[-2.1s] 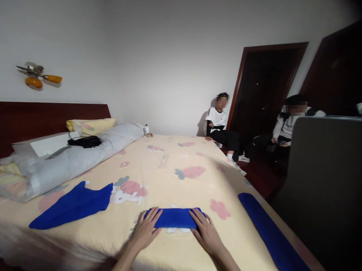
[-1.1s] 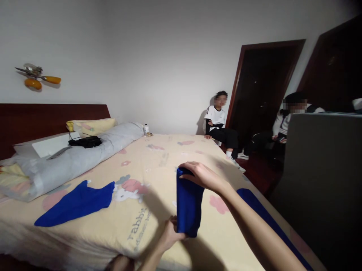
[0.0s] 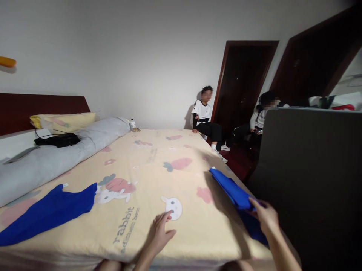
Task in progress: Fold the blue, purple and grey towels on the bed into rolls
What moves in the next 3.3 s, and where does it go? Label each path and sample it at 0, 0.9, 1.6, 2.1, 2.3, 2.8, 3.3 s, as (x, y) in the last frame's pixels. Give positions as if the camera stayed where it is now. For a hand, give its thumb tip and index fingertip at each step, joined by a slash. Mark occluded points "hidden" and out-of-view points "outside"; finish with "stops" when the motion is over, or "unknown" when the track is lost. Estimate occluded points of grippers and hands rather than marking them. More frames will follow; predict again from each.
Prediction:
blue towel: (233, 191) (239, 208) (233, 207) stops
blue towel: (52, 211) (52, 211) (51, 211) (75, 214) (110, 215) (147, 218) (147, 219)
left hand: (171, 232)/(173, 213) (169, 229)/(173, 218) (89, 206)/(86, 202) (118, 202)/(118, 200) (149, 204)/(150, 199) (161, 222)/(164, 215) (122, 208)/(122, 208)
right hand: (250, 194)/(253, 198) (235, 223)/(236, 207) (237, 233)/(236, 215) (223, 218)/(224, 209) (194, 214)/(192, 206) (180, 214)/(176, 208) (160, 216)/(155, 214)

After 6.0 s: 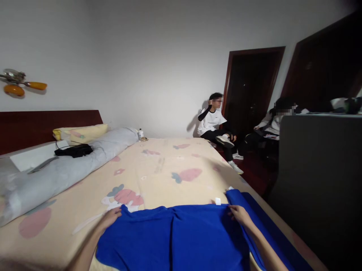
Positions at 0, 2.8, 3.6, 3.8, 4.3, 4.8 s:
blue towel: (175, 236) (171, 230) stops
left hand: (120, 212)/(123, 208) (131, 232)/(132, 220) (112, 241)/(114, 225) (133, 228)/(134, 213) (146, 202)/(144, 195) (136, 204)/(136, 196)
right hand: (230, 208)/(225, 209) (220, 238)/(219, 230) (220, 243)/(220, 228) (201, 231)/(202, 216) (197, 206)/(199, 197) (208, 204)/(213, 195)

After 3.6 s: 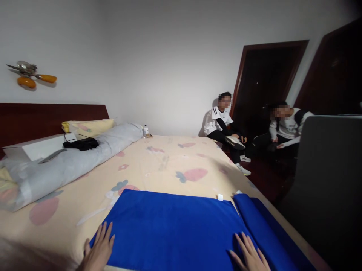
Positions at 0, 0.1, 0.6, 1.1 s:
left hand: (114, 235)/(116, 220) (135, 224)/(137, 209) (148, 199)/(147, 192) (139, 200)/(139, 192)
right hand: (225, 248)/(225, 232) (204, 233)/(206, 217) (201, 207)/(203, 198) (213, 206)/(218, 197)

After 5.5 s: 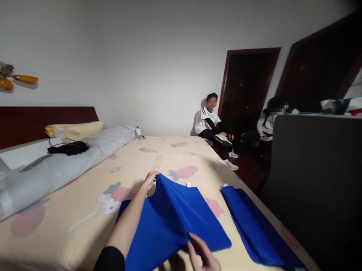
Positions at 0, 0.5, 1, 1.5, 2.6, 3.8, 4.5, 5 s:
blue towel: (170, 217) (174, 207) (172, 195) (169, 194) (168, 168) (171, 215) stops
left hand: (162, 171)/(161, 170) (142, 162)/(144, 160) (139, 163)/(139, 161) (134, 162)/(132, 167) (142, 146)/(143, 149) (148, 237)/(152, 228) (148, 235)/(148, 217) (160, 211)/(158, 201)
right hand: (191, 239)/(191, 231) (209, 171)/(207, 169) (203, 161)/(203, 157) (200, 160)/(202, 162) (194, 148)/(195, 149) (194, 237)/(191, 231) (190, 234)/(194, 217) (181, 211)/(183, 201)

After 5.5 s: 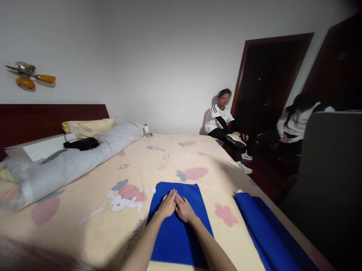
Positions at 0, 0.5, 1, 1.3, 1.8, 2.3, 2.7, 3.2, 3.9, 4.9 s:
blue towel: (179, 220) (179, 220) (179, 220) (179, 220) (179, 217) (178, 209) (178, 209) (178, 209) (178, 227) (178, 224)
left hand: (173, 201)/(176, 192) (161, 195)/(159, 188) (176, 247)/(180, 227) (148, 260)/(156, 245) (139, 247)/(147, 244) (146, 220)/(151, 215) (176, 237)/(180, 218) (152, 235)/(158, 220) (143, 237)/(149, 230) (151, 246)/(159, 228)
right hand: (175, 206)/(172, 196) (192, 195)/(197, 188) (185, 249)/(179, 228) (214, 268)/(204, 251) (216, 253)/(214, 254) (212, 225)/(206, 223) (182, 237)/(178, 219) (208, 239)/(201, 223) (215, 242)/(211, 245) (210, 249)/(202, 230)

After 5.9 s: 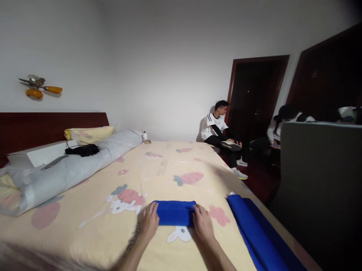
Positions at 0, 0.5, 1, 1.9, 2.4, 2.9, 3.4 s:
blue towel: (175, 213) (173, 213) (173, 220) (173, 217) (172, 211) (182, 222) (202, 201)
left hand: (155, 216)/(159, 203) (153, 225)/(159, 211) (145, 218)/(151, 212) (155, 227)/(159, 211) (149, 227)/(156, 210) (180, 252)/(182, 245) (181, 256)/(181, 236)
right hand: (194, 215)/(190, 206) (197, 226)/(191, 212) (202, 218)/(195, 213) (191, 224)/(188, 209) (195, 205)/(190, 202) (184, 199)/(179, 195) (210, 179)/(202, 175)

